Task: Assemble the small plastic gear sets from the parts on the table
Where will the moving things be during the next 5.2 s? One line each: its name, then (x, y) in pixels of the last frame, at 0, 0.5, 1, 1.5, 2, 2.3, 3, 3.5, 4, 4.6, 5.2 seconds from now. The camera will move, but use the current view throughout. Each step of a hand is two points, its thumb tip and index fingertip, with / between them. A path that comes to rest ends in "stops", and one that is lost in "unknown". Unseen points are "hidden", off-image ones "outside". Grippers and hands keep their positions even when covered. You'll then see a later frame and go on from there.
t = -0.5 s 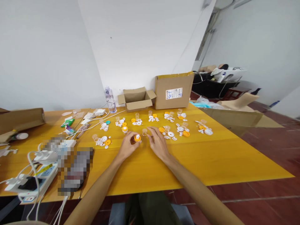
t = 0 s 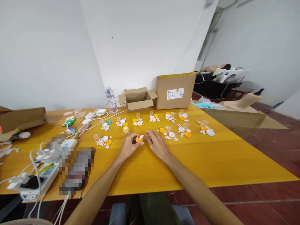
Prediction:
clear plastic cup: (146, 133) (146, 135) (144, 138) (143, 137) (143, 137) (144, 137) (143, 138) (143, 138) (143, 138) (145, 140) (143, 138)
right hand: (147, 138)/(142, 135) (146, 136)/(144, 132) (143, 139)/(141, 137) (143, 140)/(141, 137) (144, 140)/(141, 137) (143, 140)/(141, 138) (143, 140)/(142, 139) (143, 139)/(141, 138) (143, 137)/(142, 141) (145, 135)/(146, 144) (142, 139)/(143, 139)

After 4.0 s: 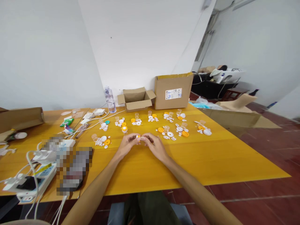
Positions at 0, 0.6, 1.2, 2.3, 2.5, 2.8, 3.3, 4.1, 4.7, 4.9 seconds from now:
left hand: (142, 139)/(143, 138) (143, 143)/(142, 137) (142, 140)/(141, 135) (143, 144)/(142, 137) (142, 141)/(141, 136) (142, 141)/(142, 136) (142, 141)/(142, 136) (141, 137)/(142, 137) (139, 134)/(138, 142) (139, 134)/(138, 142)
right hand: (142, 137)/(140, 141) (143, 134)/(144, 143) (140, 139)/(141, 139) (143, 134)/(145, 147) (142, 136)/(143, 142) (142, 137)/(143, 141) (143, 135)/(143, 143) (140, 139)/(140, 141) stops

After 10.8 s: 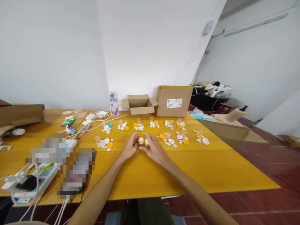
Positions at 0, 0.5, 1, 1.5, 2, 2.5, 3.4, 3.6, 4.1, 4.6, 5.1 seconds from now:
orange and white gear assembly: (147, 142) (147, 138) (146, 134) (146, 131) stops
clear plastic cup: (147, 144) (146, 140) (146, 137) (146, 133) stops
gear set in clear cup with orange lid: (141, 141) (141, 140) (141, 131) stops
orange round lid: (162, 136) (162, 136) (162, 136) (162, 136) (162, 136) (161, 139) (140, 145) stops
clear plastic cup: (168, 135) (168, 135) (168, 135) hidden hidden hidden (164, 140) (168, 138) (153, 142) stops
left hand: (136, 146)/(140, 135) (131, 142)/(134, 133) (129, 142)/(135, 135) (140, 148)/(149, 146) (157, 143)/(161, 135) (160, 143)/(163, 143) (141, 148)/(142, 147) (140, 148)/(142, 145) (139, 148)/(142, 144) (139, 149)/(141, 145) (139, 149)/(141, 142)
right hand: (141, 147)/(140, 134) (139, 144)/(139, 141) (139, 133)/(139, 126) (164, 132)/(162, 131) (164, 137)/(162, 134) (164, 141)/(161, 137) (161, 139)/(160, 138) (164, 138)/(163, 135) (147, 144)/(147, 142) (156, 143)/(157, 140) (159, 142)/(158, 143)

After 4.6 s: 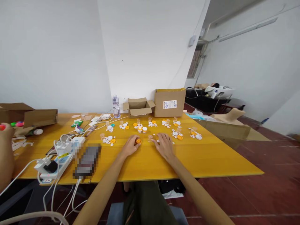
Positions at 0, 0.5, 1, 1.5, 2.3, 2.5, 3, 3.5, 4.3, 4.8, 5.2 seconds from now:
large white gear: (166, 139) (166, 139) (166, 139) (166, 139) (166, 139) (166, 139) (166, 139) hidden hidden (160, 142) (153, 148)
small white gear: hidden hidden hidden (150, 144) (147, 147) (147, 147) (147, 147) (149, 145) (148, 147) (145, 147) (145, 147)
left hand: (138, 144)/(140, 141) (138, 144)/(140, 138) (139, 138)/(140, 141) (139, 142)/(140, 142) (138, 143)/(140, 142) (138, 142)/(140, 142) (136, 140)/(136, 138) (139, 143)/(141, 141) (148, 146)/(149, 149) (145, 145)/(147, 149) (145, 145)/(145, 149)
right hand: (153, 139)/(154, 137) (156, 138)/(155, 139) (150, 141)/(149, 144) (150, 141)/(148, 143) (146, 146)/(145, 149) (147, 147)/(145, 149) (149, 149)/(144, 149) (162, 144)/(157, 144) (166, 140)/(164, 141) (161, 144)/(158, 144) (153, 150)/(150, 151)

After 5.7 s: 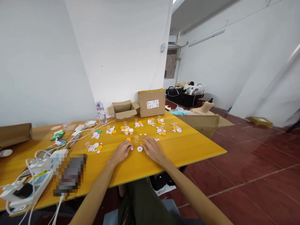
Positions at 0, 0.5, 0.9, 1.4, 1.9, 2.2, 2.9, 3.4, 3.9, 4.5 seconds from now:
clear plastic cup: (137, 139) (137, 139) (149, 134) stops
left hand: (131, 146)/(132, 151) (131, 147)/(131, 151) (131, 147)/(131, 151) (132, 150)/(132, 149) (131, 148)/(131, 150) (130, 149)/(131, 150) (124, 146)/(128, 145) (124, 145)/(128, 144) (129, 144)/(130, 146) (128, 147)/(130, 149)
right hand: (142, 144)/(139, 143) (136, 139)/(135, 139) (149, 134)/(147, 134) (149, 136)/(147, 137) (140, 150)/(139, 151) (140, 150)/(139, 151) (140, 149)/(139, 152) (136, 148)/(135, 151) (133, 148)/(130, 149) (132, 149)/(131, 150)

